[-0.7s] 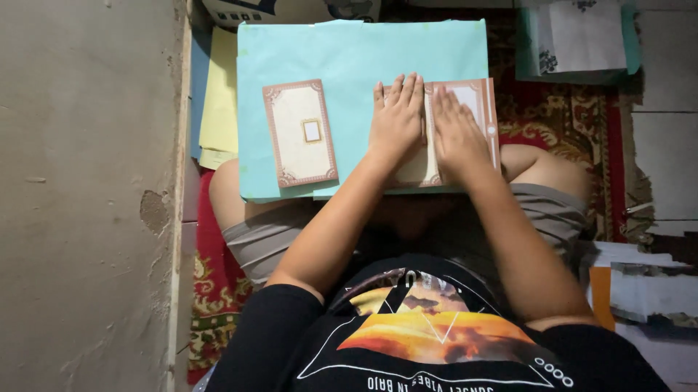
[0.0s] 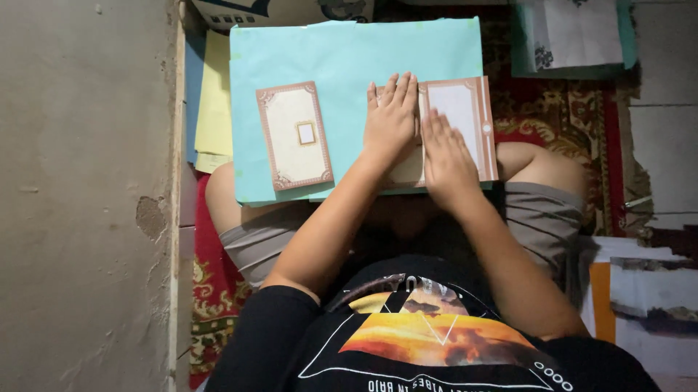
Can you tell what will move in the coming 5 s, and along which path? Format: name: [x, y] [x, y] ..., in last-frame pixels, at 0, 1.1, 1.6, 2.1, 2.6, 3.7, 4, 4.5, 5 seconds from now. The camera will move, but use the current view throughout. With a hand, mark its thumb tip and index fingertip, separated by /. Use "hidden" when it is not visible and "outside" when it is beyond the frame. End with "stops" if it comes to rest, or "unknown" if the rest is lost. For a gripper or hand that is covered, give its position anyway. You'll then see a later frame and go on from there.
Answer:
cream invitation card with brown ornate border: [397, 134] [389, 136] [395, 136] [396, 133] [382, 135] [293, 133] stops
left hand: [408, 115]/[414, 78] [403, 141]/[397, 107] [409, 117]/[412, 84] [411, 128]/[413, 100] [393, 183]/[416, 153] [432, 152]/[431, 117] [431, 150]/[427, 115] [433, 150]/[427, 115] [420, 125]/[436, 112]
right hand: [431, 154]/[423, 116] [415, 109]/[414, 78] [430, 147]/[418, 111] [433, 176]/[431, 141] [446, 158]/[444, 127] [466, 161]/[481, 130] [473, 159]/[492, 132] [479, 144]/[491, 117] [432, 183]/[429, 140]

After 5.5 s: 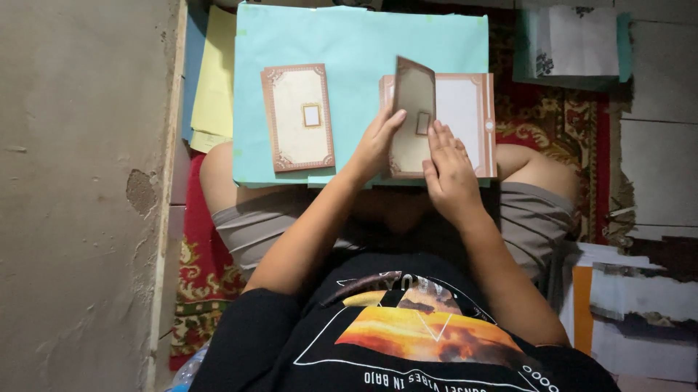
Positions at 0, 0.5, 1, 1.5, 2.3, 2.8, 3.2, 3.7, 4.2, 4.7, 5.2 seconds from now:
cream invitation card with brown ornate border: [413, 120] [401, 122] [405, 126] [408, 128] [402, 125] [403, 124] [404, 124] [408, 125] [308, 121] stops
left hand: [406, 111]/[404, 92] [430, 109]/[423, 69] [428, 106]/[417, 72] [427, 107]/[419, 72] [428, 108]/[417, 71] [425, 101]/[430, 63] [428, 149]/[426, 115] [426, 173]/[437, 144] [338, 162]/[344, 131] [439, 141]/[438, 104] [444, 143]/[443, 108]
right hand: [425, 161]/[429, 127] [431, 172]/[430, 125] [436, 150]/[435, 110] [434, 119]/[433, 80] [435, 171]/[433, 126] [434, 160]/[441, 119] [427, 113]/[429, 79] [465, 94]/[455, 65] [455, 94]/[441, 81] [450, 98]/[440, 96] [447, 100]/[438, 101]

